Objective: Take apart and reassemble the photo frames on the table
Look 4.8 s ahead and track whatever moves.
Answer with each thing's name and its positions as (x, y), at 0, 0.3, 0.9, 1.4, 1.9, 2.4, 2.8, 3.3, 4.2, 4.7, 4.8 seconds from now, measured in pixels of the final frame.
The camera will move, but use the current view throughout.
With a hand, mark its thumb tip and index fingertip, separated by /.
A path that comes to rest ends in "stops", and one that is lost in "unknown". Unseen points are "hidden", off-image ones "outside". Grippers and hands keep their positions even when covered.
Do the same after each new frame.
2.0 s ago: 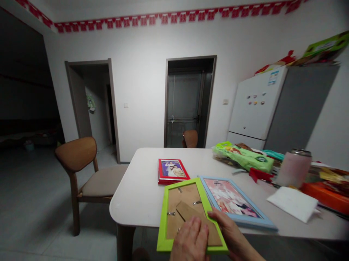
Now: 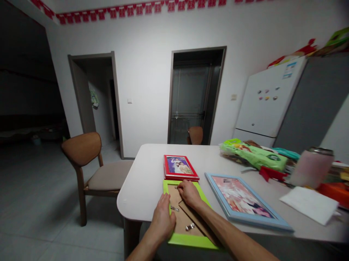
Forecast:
green photo frame: (188, 211) (189, 211) (189, 211) (192, 211) (195, 211) (195, 208) (195, 205) (193, 208) (196, 211) stops
brown backing board with stand: (187, 212) (187, 212) (187, 212) (190, 207) (157, 194) (143, 202) stops
photo of woman in pale dress with cream card back: hidden hidden hidden hidden (193, 208) (193, 208) (185, 193) (165, 204) (165, 202) (184, 196) (196, 198)
left hand: (171, 215)/(169, 196) (172, 213)/(170, 195) (172, 214)/(170, 194) (176, 208)/(172, 193) (147, 189)/(149, 189) (140, 193)/(136, 182) (202, 216)/(207, 194) (151, 213)/(150, 196) (165, 227)/(172, 205) (178, 200)/(174, 189) (180, 204)/(173, 191)
right hand: (180, 187)/(178, 189) (175, 206)/(174, 206) (189, 226)/(187, 227) (197, 211)/(191, 203) (202, 199)/(200, 191) (210, 200)/(209, 187) (203, 194)/(205, 180) (210, 202)/(206, 197) (177, 199)/(171, 191) (198, 192)/(192, 184) (205, 191)/(197, 185)

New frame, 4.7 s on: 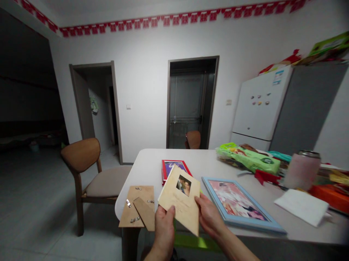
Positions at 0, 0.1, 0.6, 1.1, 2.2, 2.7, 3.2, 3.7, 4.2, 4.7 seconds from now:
green photo frame: (194, 236) (194, 236) (194, 236) (194, 236) (194, 236) (194, 236) (193, 213) (191, 211) (190, 214) (192, 214)
brown backing board with stand: (139, 206) (139, 206) (139, 206) (139, 206) (143, 202) (189, 212) stops
photo of woman in pale dress with cream card back: (181, 199) (191, 202) (192, 209) (191, 209) (191, 213) stops
left hand: (174, 203)/(171, 192) (176, 207)/(169, 194) (180, 235)/(176, 211) (182, 240)/(180, 217) (135, 224)/(138, 205) (190, 242)/(187, 219) (186, 230)/(189, 228) (193, 252)/(184, 221) (192, 253)/(182, 218) (190, 252)/(184, 224)
right hand: (194, 195)/(188, 188) (200, 194)/(193, 188) (200, 200)/(192, 198) (198, 199)/(196, 200) (150, 218)/(149, 201) (209, 230)/(199, 218) (206, 228)/(199, 217) (205, 209)/(200, 210) (209, 212)/(203, 212) (197, 241)/(190, 241)

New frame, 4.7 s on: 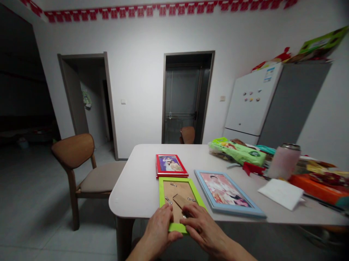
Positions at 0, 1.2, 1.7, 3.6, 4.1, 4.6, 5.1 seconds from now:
green photo frame: (181, 203) (179, 206) (180, 208) (224, 190) stops
red photo frame: (171, 165) (171, 165) (171, 165) (171, 164) (166, 175) (180, 203) (179, 206)
purple wedding photo with cream card back: (171, 164) (171, 164) (171, 164) (170, 163) (166, 174) hidden hidden
left hand: (180, 238)/(175, 213) (178, 247)/(174, 224) (189, 246)/(184, 221) (172, 181)/(169, 181) (164, 182)/(163, 179) (192, 226)/(197, 212) (199, 232)/(198, 219)
right hand: (186, 227)/(180, 228) (172, 184)/(173, 186) (177, 179)/(178, 184) (178, 178)/(174, 168) (171, 196)/(167, 184) (194, 197)/(186, 193) (195, 205)/(189, 200)

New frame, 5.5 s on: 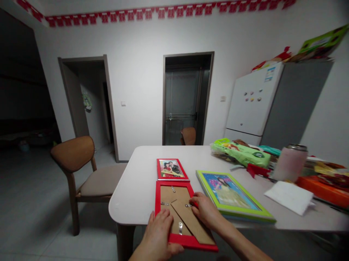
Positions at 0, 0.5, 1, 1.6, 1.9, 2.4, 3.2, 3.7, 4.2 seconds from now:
red photo frame: (181, 212) (180, 212) (179, 211) (179, 211) (181, 212) (183, 213) (182, 209) (180, 202) (183, 209)
brown backing board with stand: (181, 211) (181, 211) (181, 211) (181, 211) (181, 211) (179, 205) (139, 206) (131, 206) (131, 206)
purple wedding photo with cream card back: hidden hidden hidden hidden hidden hidden (182, 207) (173, 190) (156, 206)
left hand: (184, 254)/(175, 217) (177, 255)/(172, 219) (178, 254)/(173, 221) (180, 256)/(174, 217) (178, 255)/(172, 215) (171, 217)/(166, 198) (129, 208)/(128, 194) (185, 211)/(188, 193) (138, 216)/(137, 204)
right hand: (194, 206)/(189, 205) (186, 219)/(179, 215) (170, 207)/(167, 208) (171, 190)/(172, 189) (178, 202)/(177, 195) (186, 205)/(181, 200) (200, 207)/(196, 194) (190, 194)/(191, 178) (199, 206)/(195, 203)

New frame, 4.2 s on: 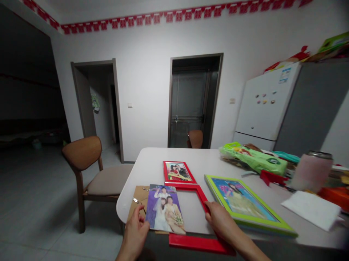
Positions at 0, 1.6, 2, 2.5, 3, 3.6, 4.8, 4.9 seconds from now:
brown backing board with stand: (140, 204) (140, 204) (140, 204) (140, 204) (143, 205) (186, 211) (189, 213) (189, 213)
purple wedding photo with cream card back: (165, 209) (192, 210) (192, 210) (191, 212) (190, 213) hidden hidden hidden
left hand: (147, 218)/(146, 206) (181, 235)/(179, 211) (183, 238)/(180, 213) (185, 238)/(181, 218) (135, 229)/(139, 209) (184, 239)/(181, 217) (194, 254)/(181, 217) (193, 254)/(182, 217)
right hand: (210, 213)/(205, 209) (200, 199)/(191, 193) (200, 198)/(194, 195) (197, 200)/(199, 199) (154, 217)/(156, 209) (200, 234)/(193, 215) (201, 211)/(200, 214) (198, 224)/(191, 217)

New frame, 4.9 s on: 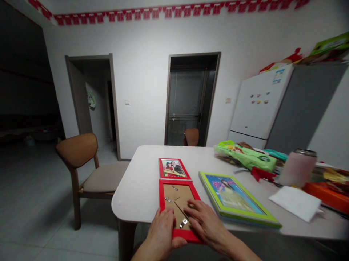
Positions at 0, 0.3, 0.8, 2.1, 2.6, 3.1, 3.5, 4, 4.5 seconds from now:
red photo frame: (183, 208) (182, 206) (182, 209) (189, 188) (237, 184) (234, 188) (234, 184) stops
brown backing board with stand: (182, 208) (182, 208) (182, 208) (188, 187) hidden hidden hidden hidden hidden
red photo frame with couple portrait: (173, 169) (173, 169) (173, 169) (173, 169) (173, 169) (173, 169) (177, 174) (176, 193) (176, 194)
left hand: (184, 246)/(176, 212) (186, 245)/(177, 213) (185, 248)/(178, 212) (193, 214)/(190, 196) (224, 193)/(214, 183) (202, 189)/(197, 180) (180, 191)/(177, 181) (191, 212)/(196, 207) (197, 218)/(200, 211)
right hand: (190, 218)/(184, 212) (188, 235)/(179, 229) (173, 204)/(167, 205) unknown

